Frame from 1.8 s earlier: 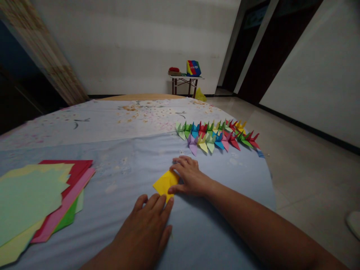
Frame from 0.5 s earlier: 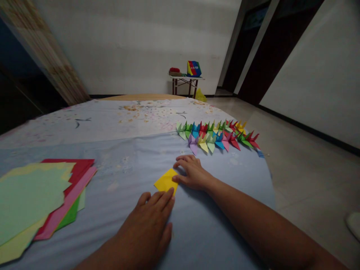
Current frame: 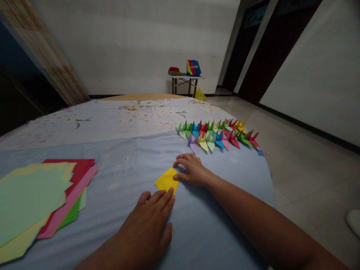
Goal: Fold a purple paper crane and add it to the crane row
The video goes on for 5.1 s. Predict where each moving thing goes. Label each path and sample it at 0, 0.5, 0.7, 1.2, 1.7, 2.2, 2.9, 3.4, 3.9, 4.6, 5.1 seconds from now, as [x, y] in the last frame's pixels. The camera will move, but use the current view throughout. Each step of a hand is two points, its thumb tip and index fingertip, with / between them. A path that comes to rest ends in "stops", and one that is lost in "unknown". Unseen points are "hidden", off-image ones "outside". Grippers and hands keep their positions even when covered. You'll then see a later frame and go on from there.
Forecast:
left hand: [169, 225]/[179, 201] [169, 225]/[179, 201] [168, 226]/[179, 201] [170, 221]/[179, 199] [164, 192]/[173, 182] [156, 195]/[165, 192] [159, 196]/[164, 191] [163, 184]/[164, 184] [167, 177]/[165, 179] [167, 178]/[164, 181] [167, 177]/[168, 179]
right hand: [174, 179]/[174, 167] [177, 174]/[176, 167] [177, 177]/[176, 167] [178, 168]/[179, 165] [171, 176]/[170, 172] [175, 201]/[171, 181] [176, 200]/[167, 185] [180, 192]/[173, 187] [179, 190]/[172, 184] [180, 189]/[171, 181] [175, 178]/[169, 173]

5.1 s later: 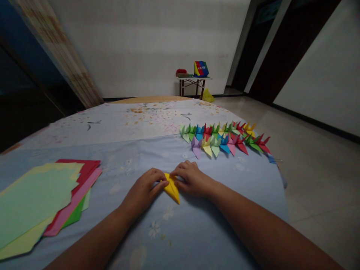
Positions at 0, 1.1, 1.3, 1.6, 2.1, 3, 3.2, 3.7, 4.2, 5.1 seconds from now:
left hand: [167, 182]/[168, 184] [171, 183]/[171, 184] [171, 184]/[171, 184] [171, 187]/[171, 189] [174, 192]/[171, 191] [165, 221]/[176, 197] [169, 222]/[180, 197] [158, 228]/[180, 205] [158, 225]/[181, 205] [155, 226]/[178, 202]
right hand: [176, 183]/[170, 178] [177, 184]/[173, 179] [177, 184]/[173, 178] [177, 184]/[173, 178] [178, 184]/[173, 178] [178, 184]/[173, 178] [178, 183]/[173, 178] [178, 184]/[173, 177] [177, 183]/[173, 177] [182, 201]/[181, 199]

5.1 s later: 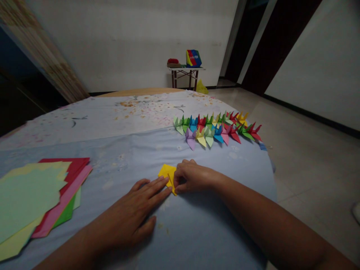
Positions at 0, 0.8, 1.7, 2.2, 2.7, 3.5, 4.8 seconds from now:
left hand: [151, 218]/[173, 193] [152, 217]/[175, 195] [151, 220]/[176, 197] [153, 218]/[175, 194] [152, 216]/[174, 194] [156, 216]/[173, 189] [159, 208]/[167, 183]
right hand: [177, 191]/[176, 190] [175, 183]/[170, 182] [171, 181]/[170, 181] [171, 182]/[170, 181] [172, 178]/[169, 174] [171, 176]/[169, 174] [170, 177]/[165, 176]

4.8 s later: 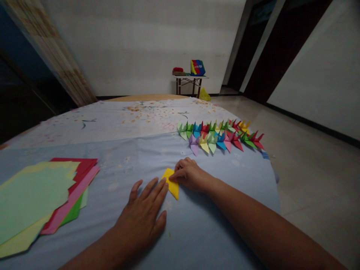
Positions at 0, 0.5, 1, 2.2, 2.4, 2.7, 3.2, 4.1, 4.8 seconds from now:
left hand: [163, 211]/[170, 187] [160, 222]/[179, 200] [161, 211]/[172, 192] [164, 180]/[163, 177] [169, 177]/[166, 176] [171, 173]/[169, 166] [171, 173]/[169, 172] [169, 170]/[172, 172] [172, 174]/[172, 170]
right hand: [173, 181]/[169, 180] [173, 181]/[169, 180] [173, 180]/[169, 179] [174, 179]/[173, 172] [174, 176]/[173, 171] [175, 173]/[171, 169] [173, 172]/[172, 169] [178, 174]/[174, 172] [176, 170]/[176, 173]

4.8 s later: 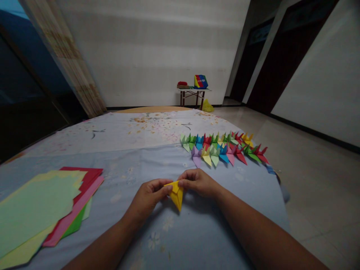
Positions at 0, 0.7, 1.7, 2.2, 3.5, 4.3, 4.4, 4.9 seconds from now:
yellow origami paper: [177, 194] [176, 196] [174, 194] [172, 197] [176, 183] [176, 183] [176, 185] [175, 177]
left hand: [174, 187]/[175, 183] [175, 185]/[176, 185] [172, 181]/[171, 187] [174, 184]/[174, 187] [164, 176]/[168, 177] [165, 179]/[172, 178] [165, 179]/[173, 179] [162, 182]/[176, 185]
right hand: [179, 183]/[178, 186] [175, 183]/[176, 185] [177, 182]/[180, 186] [175, 183]/[178, 187] [180, 172]/[180, 174] [180, 174]/[181, 177] [181, 176]/[181, 178] [181, 169]/[184, 171]

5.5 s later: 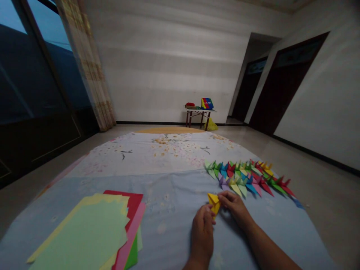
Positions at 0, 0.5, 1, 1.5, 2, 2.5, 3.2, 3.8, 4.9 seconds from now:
yellow origami paper: [214, 203] [213, 209] [213, 212] [211, 213] [211, 215] [209, 214] [209, 207] [211, 206] [202, 203]
left hand: [207, 208]/[213, 208] [207, 205]/[200, 196] [210, 203]/[206, 200] [209, 201]/[207, 202] [210, 203]/[208, 208] [216, 209]/[208, 209] [210, 204]/[199, 195] [214, 207]/[205, 197] [202, 201]/[192, 189]
right hand: [218, 196]/[217, 199] [217, 198]/[215, 200] [218, 203]/[211, 198] [213, 199]/[211, 202] [212, 201]/[211, 204] [212, 202]/[212, 207] [217, 195]/[214, 200] [213, 202]/[210, 199] [212, 211]/[207, 202]

